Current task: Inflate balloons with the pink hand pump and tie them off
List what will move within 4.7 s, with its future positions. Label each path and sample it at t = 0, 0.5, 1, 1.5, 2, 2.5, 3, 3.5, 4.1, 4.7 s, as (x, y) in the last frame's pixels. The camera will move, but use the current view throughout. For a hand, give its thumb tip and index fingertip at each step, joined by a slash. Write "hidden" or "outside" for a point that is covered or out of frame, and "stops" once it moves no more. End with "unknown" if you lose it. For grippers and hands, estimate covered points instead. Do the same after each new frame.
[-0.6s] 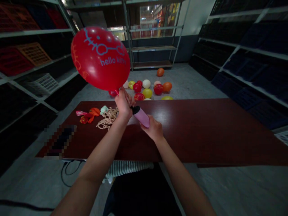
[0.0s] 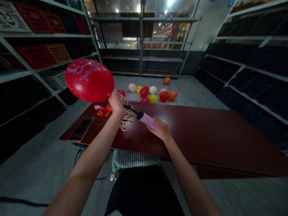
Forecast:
red Hello Kitty balloon: (90, 81) (75, 45) (138, 59) (94, 83) (60, 52) (132, 63) (104, 77) (61, 62) (137, 63) (93, 94)
pink hand pump: (147, 120) (151, 119) (155, 116) (147, 120) (151, 119) (156, 116) (148, 118) (148, 120) (157, 116) (147, 118)
left hand: (117, 89)/(117, 99) (112, 67)/(115, 80) (148, 84)/(148, 95) (119, 88)/(121, 98) (110, 65)/(113, 80) (147, 82)/(147, 94) (128, 90)/(129, 98) (106, 71)/(109, 85) (148, 82)/(150, 94) (118, 95)/(120, 102)
right hand: (148, 126)/(151, 119) (150, 124)/(154, 118) (153, 121)/(158, 116) (149, 125)/(152, 119) (150, 124)/(154, 118) (154, 121)/(158, 117) (149, 125)/(152, 119) (149, 126)/(152, 119) (155, 121)/(159, 117) (153, 123)/(152, 117)

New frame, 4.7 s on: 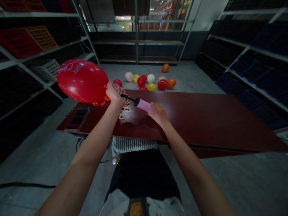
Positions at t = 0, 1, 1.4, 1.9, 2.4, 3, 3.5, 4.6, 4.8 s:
red Hello Kitty balloon: (83, 81) (118, 49) (95, 64) (33, 54) (71, 6) (95, 69) (47, 67) (93, 67) (72, 59)
pink hand pump: (144, 106) (152, 98) (146, 101) (144, 104) (152, 101) (147, 101) (143, 105) (146, 101) (144, 104)
left hand: (112, 82)/(114, 90) (136, 66)/(139, 77) (126, 72)/(129, 83) (87, 63)/(93, 77) (126, 44)/(131, 62) (129, 72)/(131, 83) (92, 65)/(96, 78) (124, 71)/(128, 81) (108, 69)/(112, 81)
right hand: (150, 111)/(149, 105) (152, 105)/(155, 99) (149, 106)/(151, 100) (146, 109)/(147, 103) (150, 105)/(154, 101) (148, 106)/(150, 101) (145, 110)/(147, 103) stops

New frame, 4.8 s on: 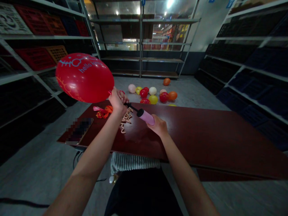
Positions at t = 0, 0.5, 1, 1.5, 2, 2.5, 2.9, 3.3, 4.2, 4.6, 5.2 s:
red Hello Kitty balloon: (85, 78) (42, 63) (133, 58) (95, 92) (54, 60) (129, 60) (98, 92) (73, 85) (129, 62) (97, 88) (49, 71)
pink hand pump: (147, 117) (149, 118) (154, 114) (146, 117) (147, 119) (153, 114) (147, 115) (145, 119) (153, 115) (146, 117) (145, 119)
left hand: (115, 86)/(117, 96) (106, 69)/(111, 85) (147, 85)/(147, 96) (122, 92)/(123, 100) (101, 76)/(105, 89) (143, 85)/(145, 95) (129, 92)/(131, 100) (105, 87)/(107, 97) (144, 85)/(146, 97) (127, 92)/(127, 100) (101, 77)/(103, 90)
right hand: (148, 122)/(150, 116) (149, 122)/(151, 116) (153, 119)/(156, 115) (148, 122)/(150, 117) (147, 124)/(150, 117) (152, 119)/(156, 115) (148, 121)/(151, 116) (146, 124)/(148, 117) (152, 120)/(155, 115) (147, 122)/(150, 118) (145, 124)/(148, 118)

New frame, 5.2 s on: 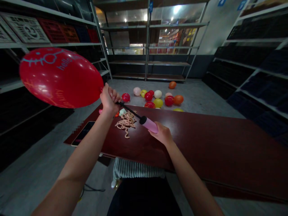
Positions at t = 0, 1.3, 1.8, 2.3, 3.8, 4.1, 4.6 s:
red Hello Kitty balloon: (61, 78) (87, 93) (84, 71) (123, 74) (153, 60) (99, 77) (72, 84)
pink hand pump: (149, 125) (149, 125) (154, 122) (156, 119) (161, 118) (154, 119) (149, 124)
left hand: (108, 82)/(110, 95) (111, 96)/(113, 104) (120, 79)/(125, 91) (146, 91)/(147, 102) (156, 88)/(157, 99) (140, 91)/(142, 101) (106, 89)/(107, 100)
right hand: (150, 130)/(153, 124) (150, 131)/(153, 124) (152, 128)/(156, 123) (154, 125)/(159, 118) (157, 122)/(162, 120) (153, 125)/(157, 120) (149, 130)/(152, 123)

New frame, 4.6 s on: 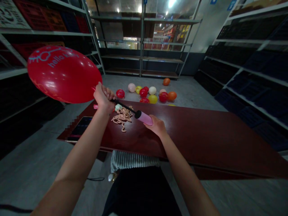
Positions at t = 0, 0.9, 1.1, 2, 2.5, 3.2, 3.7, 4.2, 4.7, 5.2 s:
red Hello Kitty balloon: (65, 74) (142, 42) (103, 47) (68, 58) (148, 55) (67, 83) (97, 57) (119, 64) (83, 101) (89, 98)
pink hand pump: (144, 118) (153, 112) (149, 112) (151, 115) (153, 113) (145, 118) (151, 114) (151, 113) (151, 119) (162, 125)
left hand: (102, 82)/(104, 93) (150, 84)/(150, 94) (140, 84)/(141, 94) (122, 67)/(123, 79) (149, 87)/(149, 94) (105, 84)/(105, 92) (123, 75)/(125, 85) (136, 93)/(138, 99) (113, 98)/(112, 104) (119, 93)/(120, 102)
right hand: (145, 124)/(148, 117) (151, 116)/(155, 114) (148, 118)/(153, 113) (149, 120)/(152, 116) (152, 117)/(155, 115) (145, 123)/(148, 118) (151, 119)/(154, 114) (152, 118)/(155, 114) (155, 123)/(157, 117) (163, 131)/(166, 126)

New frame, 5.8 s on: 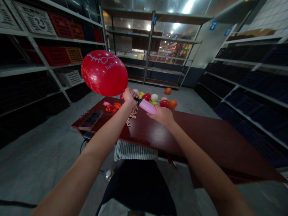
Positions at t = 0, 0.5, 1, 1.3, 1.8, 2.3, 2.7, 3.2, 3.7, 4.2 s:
red Hello Kitty balloon: (104, 73) (94, 71) (91, 81) (106, 86) (109, 88) (98, 92) (108, 86) (116, 89) (104, 87) (110, 85)
pink hand pump: (148, 107) (160, 105) (161, 103) (150, 102) (153, 110) (162, 114) (155, 110) (152, 114) (160, 122) (153, 116)
left hand: (131, 88)/(129, 93) (119, 77)/(118, 82) (120, 78)/(119, 83) (130, 84)/(130, 90) (128, 88)/(126, 92) (123, 87)/(121, 91) (132, 89)/(133, 95) (136, 93)/(135, 98) (127, 91)/(126, 96) (134, 90)/(134, 97)
right hand: (148, 114)/(154, 108) (161, 112)/(166, 104) (162, 110)/(166, 102) (152, 110)/(157, 103) (154, 116)/(159, 109) (162, 119)/(167, 114) (155, 117)/(161, 113) (153, 120)/(157, 116) (162, 126)/(164, 122) (153, 121)/(157, 118)

